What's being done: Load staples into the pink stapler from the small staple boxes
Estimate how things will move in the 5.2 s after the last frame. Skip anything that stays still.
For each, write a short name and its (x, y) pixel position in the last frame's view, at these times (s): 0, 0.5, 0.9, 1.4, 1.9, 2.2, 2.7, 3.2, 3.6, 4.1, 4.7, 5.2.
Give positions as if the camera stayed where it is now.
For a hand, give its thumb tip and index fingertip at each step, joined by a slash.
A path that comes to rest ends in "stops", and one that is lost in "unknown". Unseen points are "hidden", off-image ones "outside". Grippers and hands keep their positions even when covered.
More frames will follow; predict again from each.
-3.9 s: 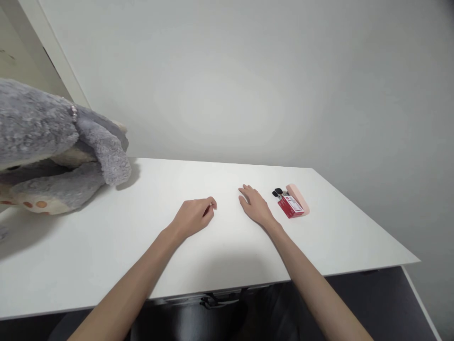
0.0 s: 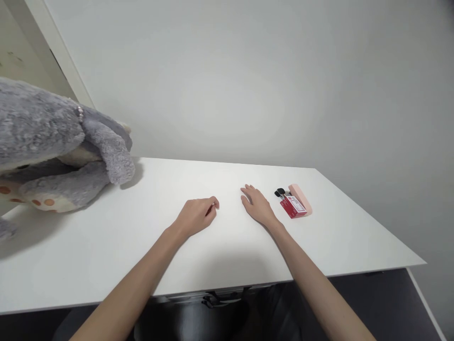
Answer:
pink stapler: (302, 198) (302, 198) (302, 198) (302, 198) (295, 194) (292, 194) (265, 195) (229, 201) stops
red and white staple box: (297, 205) (297, 205) (297, 205) (297, 205) (294, 205) (288, 205) (259, 207) (219, 210) (219, 211) (213, 205) (163, 194) (151, 190)
red and white staple box: (294, 208) (294, 208) (294, 208) (294, 208) (290, 208) (284, 208) (256, 210) (237, 215) (219, 220) (213, 215) (166, 200) (154, 196)
red and white staple box: (292, 211) (292, 211) (292, 211) (292, 211) (288, 211) (282, 211) (254, 213) (237, 218) (219, 224) (214, 216) (168, 201) (166, 196)
black-headed keys: (282, 193) (282, 193) (282, 193) (282, 193) (279, 193) (276, 194) (250, 193) (217, 194) stops
left hand: (212, 208)/(216, 211) (212, 208)/(217, 211) (211, 207)/(216, 210) (210, 208)/(215, 211) (209, 209)/(215, 211) (209, 209)/(215, 211) (209, 209)/(214, 211) (225, 220)/(215, 198) (222, 227)/(217, 202) (217, 222)/(210, 197) (173, 205)/(159, 185) (163, 197)/(145, 181)
right hand: (243, 197)/(240, 190) (243, 197)/(240, 190) (243, 197)/(240, 190) (245, 231)/(241, 212) (302, 197)/(298, 196) (294, 199)/(292, 196) (267, 199)/(264, 195) (237, 202)/(233, 196) (237, 181)/(229, 180) (239, 179)/(231, 182) stops

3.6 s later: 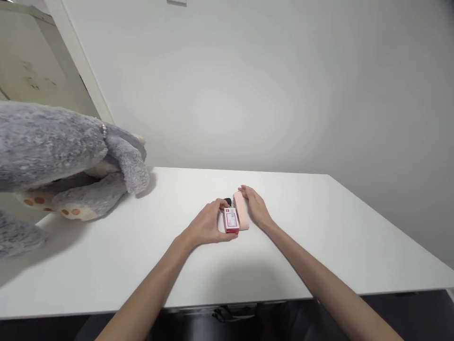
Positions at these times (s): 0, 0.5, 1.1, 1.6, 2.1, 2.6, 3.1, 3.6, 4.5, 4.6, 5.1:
red and white staple box: (231, 219) (224, 213) (176, 201) (166, 198) (162, 204) (159, 210) (155, 216) stops
red and white staple box: (231, 228) (225, 223) (179, 208) (168, 204) (164, 207) (171, 212) stops
red and white staple box: (231, 232) (227, 225) (182, 210) (182, 205) stops
black-headed keys: (228, 202) (228, 202) (228, 202) (228, 202) (228, 202) (228, 202) (228, 202) (210, 196) (187, 196) stops
left hand: (234, 235)/(228, 210) (229, 230)/(221, 205) (186, 213)/(172, 193) (176, 205)/(160, 189) (174, 206)/(168, 199) (186, 216)/(179, 201) (209, 217)/(211, 203) (211, 209)/(216, 202) (216, 210)/(215, 203) (219, 212)/(218, 206) (226, 215)/(223, 212)
right hand: (248, 189)/(239, 187) (250, 186)/(241, 189) (248, 188)/(240, 192) (248, 189)/(241, 192) (248, 189)/(241, 192) (247, 190)/(240, 192) (241, 193)/(236, 192) (241, 191)/(236, 191) (231, 211)/(230, 207) (231, 211)/(229, 207) (229, 214)/(226, 210)

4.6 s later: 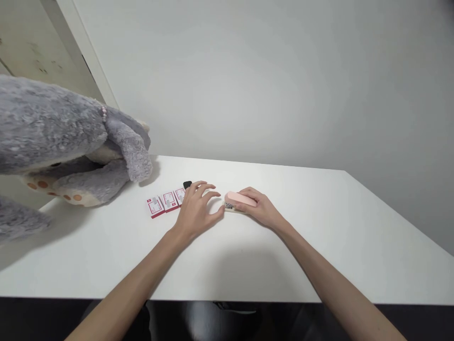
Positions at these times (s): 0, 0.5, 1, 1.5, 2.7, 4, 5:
pink stapler: (240, 201) (238, 204) (238, 203) (239, 204) (238, 206) (237, 210) (237, 214)
left hand: (223, 205)/(223, 198) (231, 209)/(228, 205) (232, 210)/(226, 211) (231, 210)/(216, 215) (237, 218)/(228, 217) (223, 215)/(227, 216) (193, 203)/(190, 202)

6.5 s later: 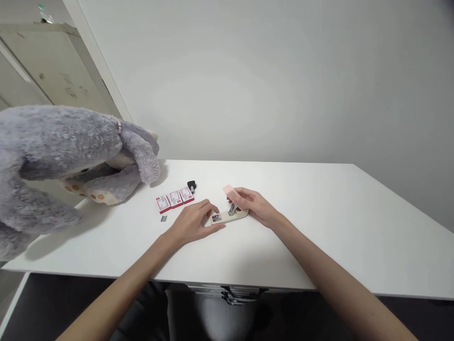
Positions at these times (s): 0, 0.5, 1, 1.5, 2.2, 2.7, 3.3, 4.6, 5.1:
pink stapler: (232, 207) (228, 207) (222, 198) (202, 186) (198, 188) stops
left hand: (222, 225)/(217, 214) (221, 222)/(213, 218) (215, 214)/(210, 198) (211, 217)/(210, 217) (211, 219)/(212, 218) (206, 222)/(199, 227) (204, 221)/(198, 230) stops
right hand: (234, 198)/(226, 195) (225, 209)/(222, 205) (223, 204)/(219, 188) (208, 186)/(210, 176) (212, 194)/(206, 183) (223, 201)/(222, 203) (224, 205)/(224, 206) (229, 209)/(227, 212) (229, 209)/(226, 211)

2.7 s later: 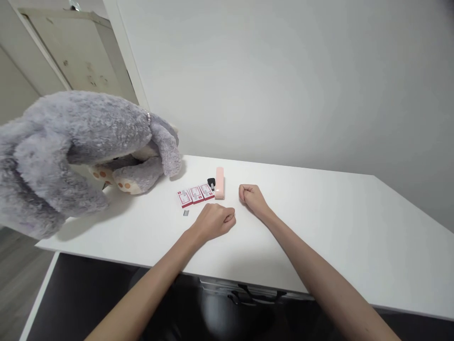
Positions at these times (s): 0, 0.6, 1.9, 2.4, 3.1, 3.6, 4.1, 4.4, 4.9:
left hand: (228, 217)/(222, 222) (225, 217)/(220, 225) (227, 216)/(221, 226) (227, 216)/(222, 226) (225, 218)/(223, 227) (224, 219)/(223, 228) (222, 221)/(222, 229) (222, 220)/(221, 229) (222, 199)/(221, 194)
right hand: (245, 199)/(244, 200) (246, 203)/(246, 203) (252, 207)/(250, 209) (252, 207)/(248, 209) (251, 209)/(248, 210) (248, 209)/(245, 212) (246, 209)/(243, 213) stops

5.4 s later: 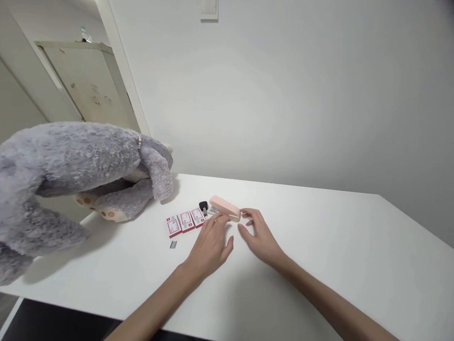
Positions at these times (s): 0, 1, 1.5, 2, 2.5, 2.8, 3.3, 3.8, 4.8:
pink stapler: (225, 208) (250, 224) (254, 232) (255, 232) (257, 233) (259, 234) (261, 230) (255, 222) (251, 223)
left hand: (230, 236)/(234, 219) (247, 229)/(242, 233) (250, 237)/(238, 246) (253, 239)/(239, 243) (255, 243)/(246, 245) (254, 248)/(250, 239) (248, 243)/(245, 233) (237, 227)/(236, 220) (205, 225)/(195, 208)
right hand: (242, 226)/(240, 213) (255, 228)/(253, 218) (251, 236)/(252, 231) (252, 237)/(254, 232) (255, 234)/(255, 228) (259, 233)/(257, 228) (277, 222)/(272, 217) (273, 225)/(272, 215) (278, 216)/(276, 213)

